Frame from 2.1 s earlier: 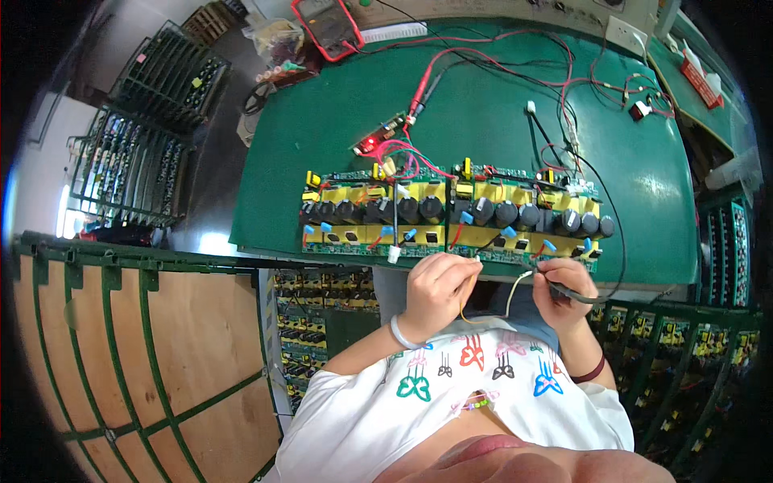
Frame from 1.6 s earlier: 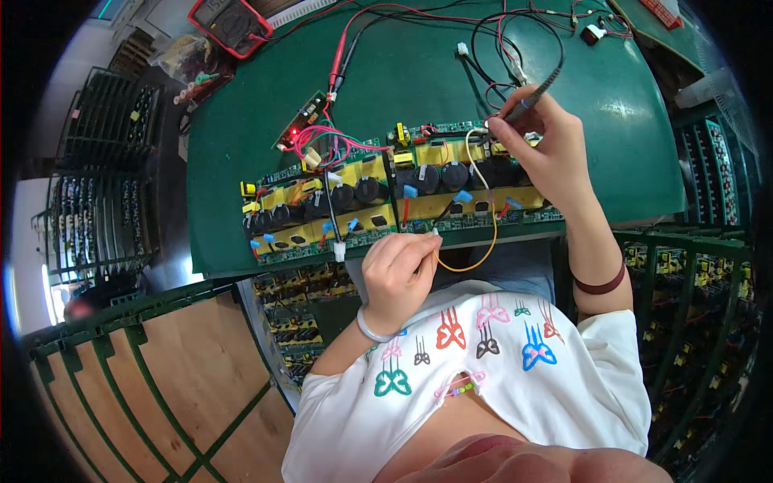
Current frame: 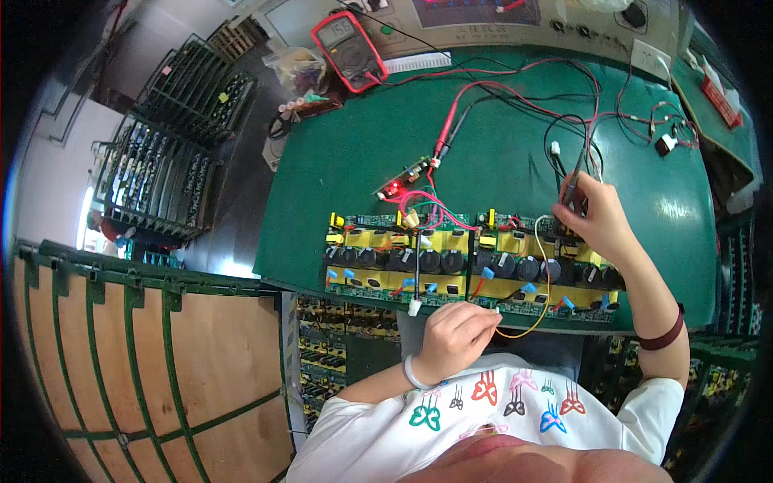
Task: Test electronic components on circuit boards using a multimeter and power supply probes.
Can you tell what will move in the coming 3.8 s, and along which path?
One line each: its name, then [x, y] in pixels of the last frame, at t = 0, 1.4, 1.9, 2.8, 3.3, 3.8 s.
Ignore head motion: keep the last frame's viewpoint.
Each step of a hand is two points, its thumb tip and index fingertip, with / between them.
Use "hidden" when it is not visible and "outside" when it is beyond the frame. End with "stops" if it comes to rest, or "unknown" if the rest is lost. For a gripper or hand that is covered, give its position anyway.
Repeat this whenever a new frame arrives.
black test probe: [572, 184] [541, 171] [547, 176] [598, 129] [647, 128] hidden
yellow and white jumper wire: [547, 287] [534, 279] [539, 280] [582, 287] [684, 237] [662, 256]
black and white power switch: [665, 144] [665, 144] [665, 144] [665, 144] [655, 135] [646, 129]
left hand: [494, 323]/[496, 319] [491, 320]/[490, 319] [493, 322]/[494, 319] [521, 331]/[520, 327] [653, 312]/[660, 292] [650, 392]/[657, 360]
right hand: [559, 209]/[569, 198] [524, 201]/[534, 191] [529, 202]/[538, 192] [600, 156]/[595, 154] [644, 131]/[647, 117] [634, 131]/[641, 107]

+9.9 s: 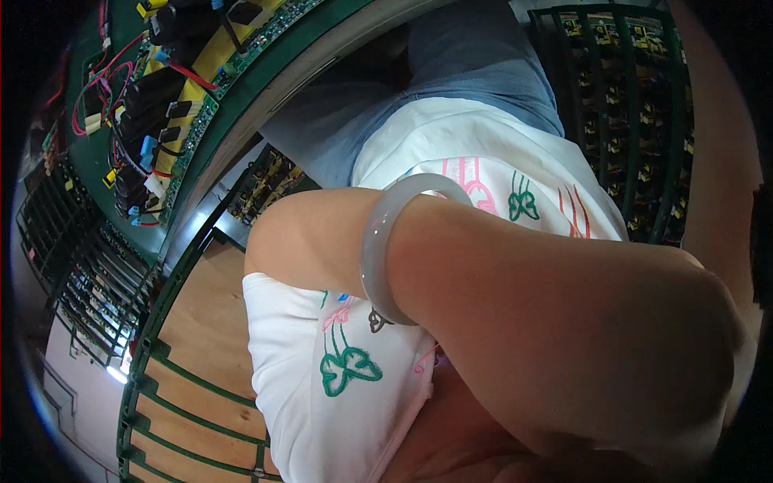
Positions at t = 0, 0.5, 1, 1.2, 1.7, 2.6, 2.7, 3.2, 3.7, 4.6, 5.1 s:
large circuit board with capacitors: [151, 121] [151, 121] [151, 121] [159, 138] [168, 112] [193, 66] [192, 68] [178, 82] stops
large circuit board with capacitors: [211, 27] [211, 27] [211, 27] outside outside hidden hidden hidden hidden hidden hidden
small indicator board with pink wires: hidden hidden [50, 126] [50, 126] [50, 126] [50, 126] [50, 126] [50, 126] [76, 73] [99, 48] [67, 101]

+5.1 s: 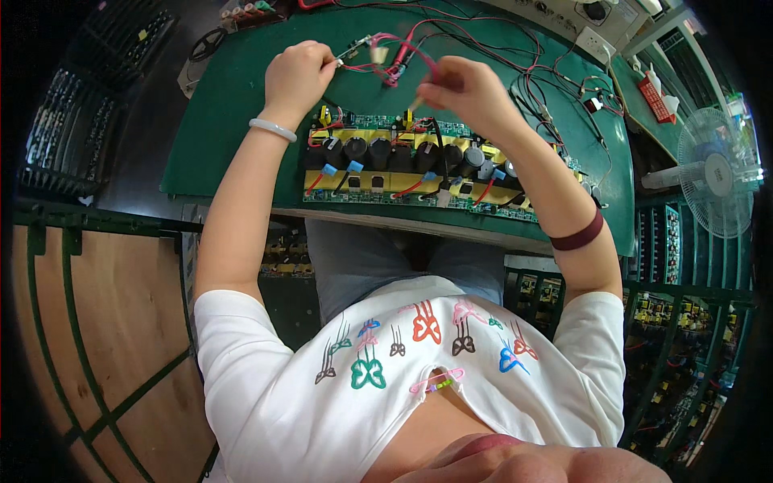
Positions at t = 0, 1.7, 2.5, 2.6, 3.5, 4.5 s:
small indicator board with pink wires: [351, 51] [346, 65] [365, 72] stops
power lead with white connector: [543, 115] [543, 115] [543, 115] [543, 115] [557, 118] [555, 88]
right hand: [422, 92]/[431, 87] [396, 137]/[400, 126] [563, 111]/[560, 102] [559, 120]/[557, 113] [561, 122]/[559, 114] [552, 94]/[556, 86]

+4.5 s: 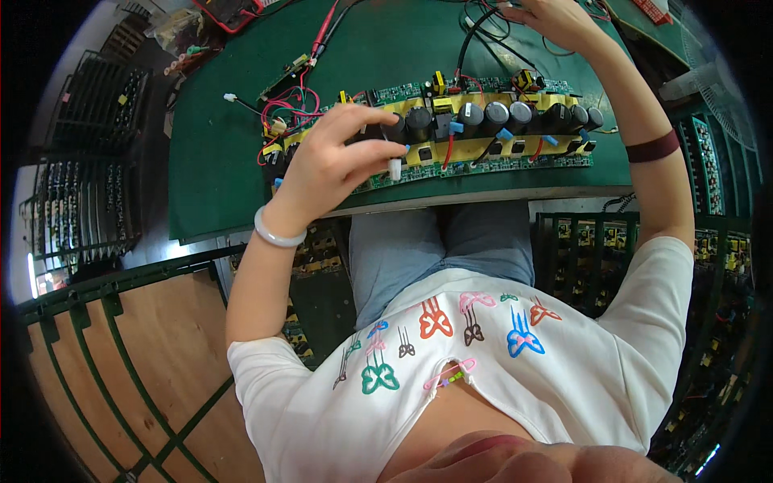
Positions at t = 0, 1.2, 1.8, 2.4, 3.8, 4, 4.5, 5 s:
black test probe: [592, 52] [592, 52] [592, 52] [592, 52] [578, 81] [499, 144] [464, 195] [461, 204]
yellow and white jumper wire: [606, 129] [606, 129] [606, 129] [606, 129] [521, 177] [424, 212] [365, 181] [362, 180]
power lead with white connector: [507, 7] [408, 17] [405, 32] [446, 23] hidden hidden hidden hidden
left hand: [382, 162]/[401, 147] [385, 38]/[378, 28] [386, 46]/[382, 37] [402, 56]/[391, 13] [450, 275]/[462, 267] [389, 253]/[400, 237] [384, 205]/[378, 196] [380, 205]/[380, 194]
right hand: [512, 15]/[516, 6] [424, 14]/[402, 9] [417, 29]/[401, 20] [566, 8]/[567, 2] [606, 36]/[580, 61] [499, 169]/[502, 144] [433, 190]/[437, 180] [431, 198]/[433, 187]

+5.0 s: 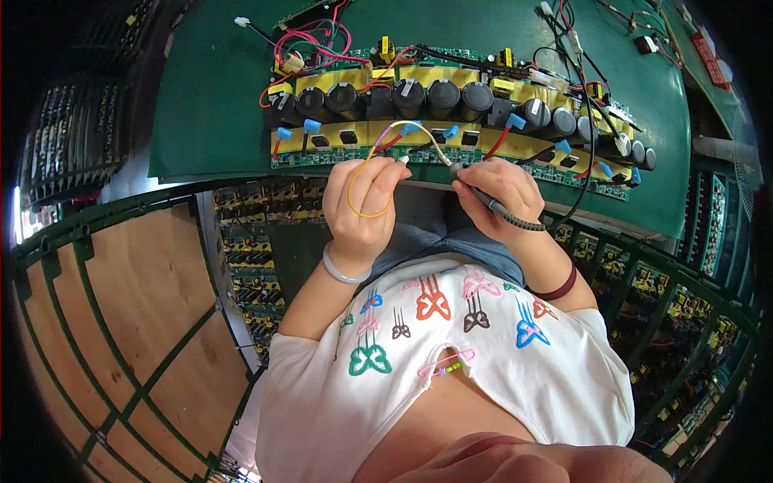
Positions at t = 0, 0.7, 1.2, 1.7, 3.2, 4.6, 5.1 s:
black test probe: [493, 203] [489, 197] [484, 187] [473, 169] [494, 189] [491, 187] [475, 181]
yellow and white jumper wire: [378, 141] [391, 127] [375, 116] [365, 109] [396, 137] [430, 128] [422, 122]
left hand: [395, 176]/[400, 166] [398, 178]/[410, 166] [398, 172]/[407, 161] [400, 167]/[409, 159] [394, 174]/[368, 173] [402, 175]/[396, 168] [394, 173]/[395, 163]
right hand: [455, 182]/[465, 173] [457, 178]/[463, 173] [456, 170]/[459, 164] [448, 166]/[454, 160] [461, 176]/[471, 166] [458, 173]/[468, 168] [452, 171]/[463, 165]

